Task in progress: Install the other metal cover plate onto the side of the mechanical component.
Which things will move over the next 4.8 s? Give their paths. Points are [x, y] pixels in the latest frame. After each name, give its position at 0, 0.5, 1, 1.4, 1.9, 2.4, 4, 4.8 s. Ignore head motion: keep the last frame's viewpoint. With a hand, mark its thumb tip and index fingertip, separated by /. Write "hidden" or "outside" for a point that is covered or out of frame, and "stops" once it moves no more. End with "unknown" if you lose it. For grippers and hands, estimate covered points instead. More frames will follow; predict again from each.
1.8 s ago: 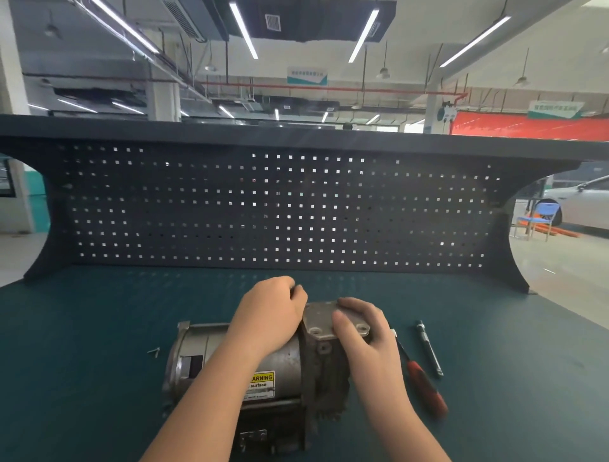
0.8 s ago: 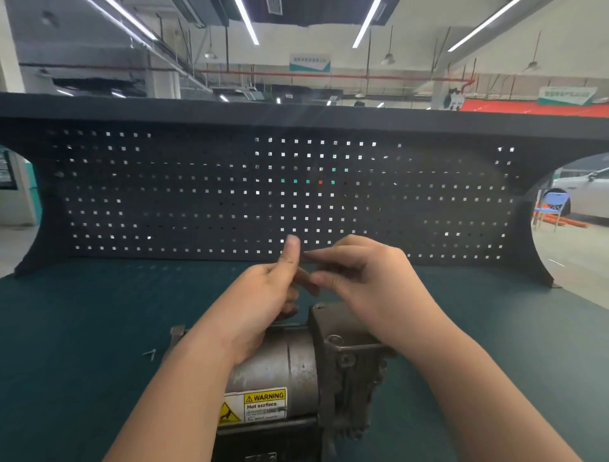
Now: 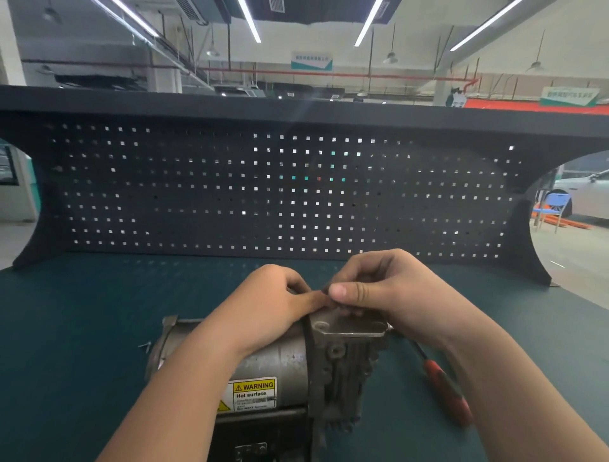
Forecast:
gray metal cover plate: [349, 322] [353, 330] [354, 333] [354, 335] [349, 338] [347, 335] [351, 318] [346, 323]
left hand: [339, 289]/[320, 305] [332, 300]/[326, 301] [330, 298]/[324, 304] [335, 300]/[326, 304] [331, 300]/[323, 304] [333, 301]/[324, 304] [340, 295]/[318, 304] [340, 299]/[314, 308]
right hand: [322, 297]/[331, 301] [325, 319]/[320, 306] [317, 333]/[313, 320] [319, 330]/[308, 321] [299, 335]/[316, 321] [302, 318]/[308, 317] outside [326, 273]/[306, 268]

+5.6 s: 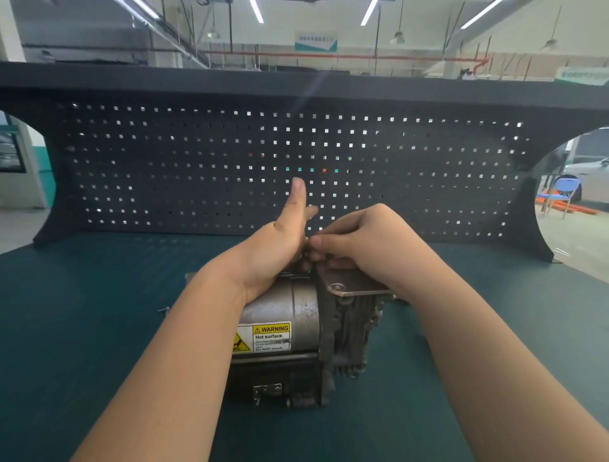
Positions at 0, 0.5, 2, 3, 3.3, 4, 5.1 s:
left hand: [306, 182]/[327, 209] [349, 267]/[342, 261] [341, 257]/[331, 263] [340, 261]/[338, 268] [341, 265]/[335, 268] [340, 268]/[334, 274] [338, 267]/[338, 270]
right hand: [307, 243]/[306, 249] [340, 209]/[350, 214] [323, 274]/[340, 275] [314, 278]/[334, 270] [323, 277]/[320, 275] [317, 279]/[322, 277] [312, 265]/[332, 273]

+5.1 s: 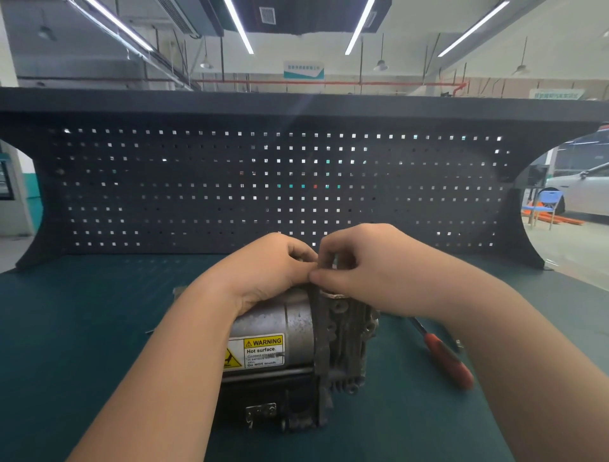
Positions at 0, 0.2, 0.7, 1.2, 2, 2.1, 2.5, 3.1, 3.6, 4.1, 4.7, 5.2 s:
gray metal cover plate: [343, 294] [346, 292] [357, 292] [353, 292] [354, 293] [354, 291] [356, 289] [354, 276] [359, 287] [359, 288] [349, 284] [339, 271]
small metal screw: hidden hidden [313, 272] [313, 273] [325, 279] [326, 280] [323, 270] [331, 263] [338, 269] [348, 284] [338, 282] [330, 280]
left hand: [331, 276]/[331, 279] [323, 258]/[332, 266] [356, 308]/[329, 290] [352, 304]/[333, 275] [349, 309]/[334, 276] [348, 307]/[334, 275] [344, 307]/[337, 272] [346, 279]/[331, 263] [346, 283]/[326, 264] [352, 305]/[340, 268] [352, 304]/[346, 261] [307, 238]/[313, 265]
right hand: [305, 273]/[325, 281] [310, 284]/[325, 285] [314, 282]/[311, 281] [317, 280]/[313, 279] [321, 281]/[312, 282] [324, 281]/[313, 278] [322, 273]/[322, 275] [331, 260]/[322, 263] [339, 269]/[328, 273] [344, 284]/[337, 284] [353, 318]/[329, 296] [327, 282]/[314, 270]

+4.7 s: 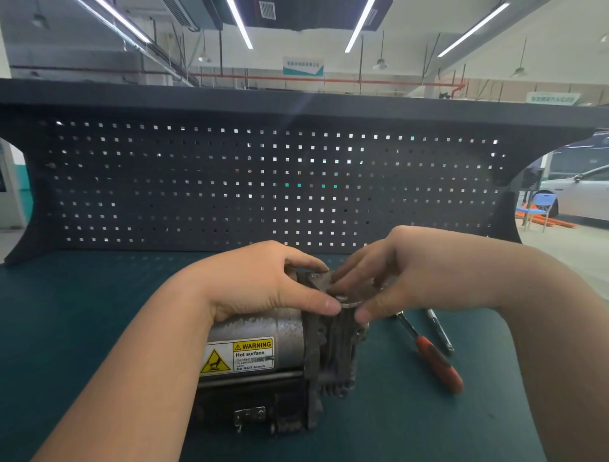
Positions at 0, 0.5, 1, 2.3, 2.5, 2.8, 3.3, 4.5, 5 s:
gray metal cover plate: [341, 290] [331, 276] [330, 282] [345, 295] stops
left hand: [343, 310]/[338, 264] [300, 241]/[306, 268] [313, 273]/[319, 279] [314, 310]/[317, 270] [321, 316]/[319, 264] [340, 318]/[324, 269] [332, 329]/[322, 272] [323, 258]/[312, 284] [333, 264]/[317, 285]
right hand: [344, 324]/[320, 301] [318, 286]/[306, 274] [317, 296]/[303, 284] [305, 289]/[325, 288] [306, 295]/[330, 289] [304, 290]/[335, 287] [296, 294]/[331, 285] [314, 288]/[314, 290] [309, 285]/[308, 287]

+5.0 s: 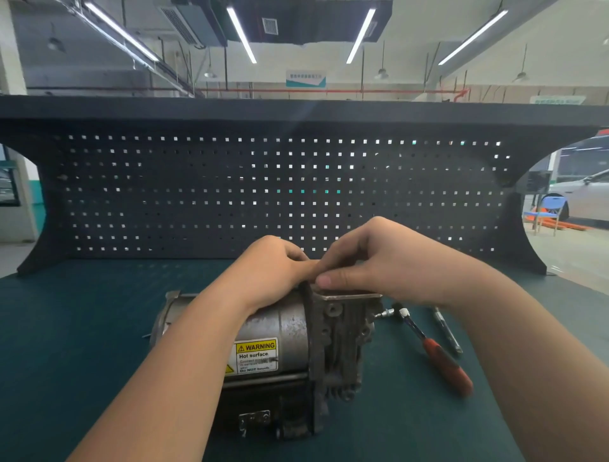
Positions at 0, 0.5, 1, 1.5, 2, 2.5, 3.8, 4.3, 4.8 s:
left hand: [335, 263]/[320, 284] [324, 263]/[312, 282] [327, 265]/[315, 282] [330, 263]/[313, 281] [329, 262]/[313, 281] [329, 266]/[312, 283] [324, 264]/[311, 282] [326, 265]/[308, 282] [322, 268]/[315, 283]
right hand: [311, 283]/[310, 285] [303, 284]/[327, 290] [310, 289]/[312, 286] [309, 290]/[323, 288] [304, 289]/[320, 289] [296, 294]/[324, 287] [301, 284]/[305, 287] [304, 286]/[324, 289] [298, 286]/[309, 282]

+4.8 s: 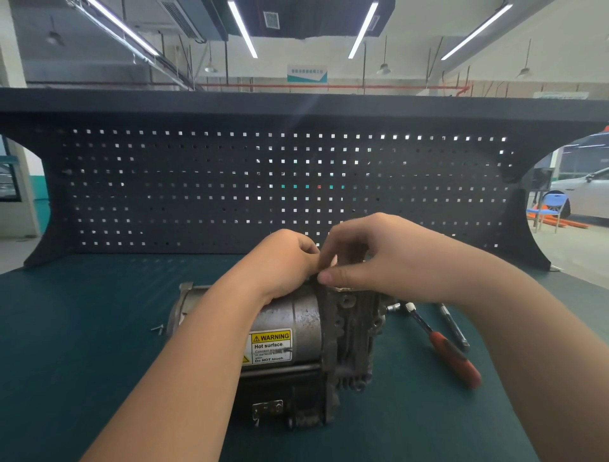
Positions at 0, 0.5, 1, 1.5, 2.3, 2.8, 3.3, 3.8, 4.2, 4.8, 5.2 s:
gray metal cover plate: [354, 289] [354, 289] [354, 289] [357, 287] [355, 287] [354, 286] [350, 287] [350, 287] [347, 288] [341, 288] [353, 284]
right hand: [312, 276]/[323, 273] [302, 280]/[316, 265] [312, 281]/[333, 277] [314, 282]/[334, 280] [325, 275]/[325, 280] [325, 274]/[322, 278] [313, 276]/[338, 271] [314, 277]/[332, 275] [307, 272]/[345, 272] [295, 269]/[340, 286] [310, 250]/[326, 256]

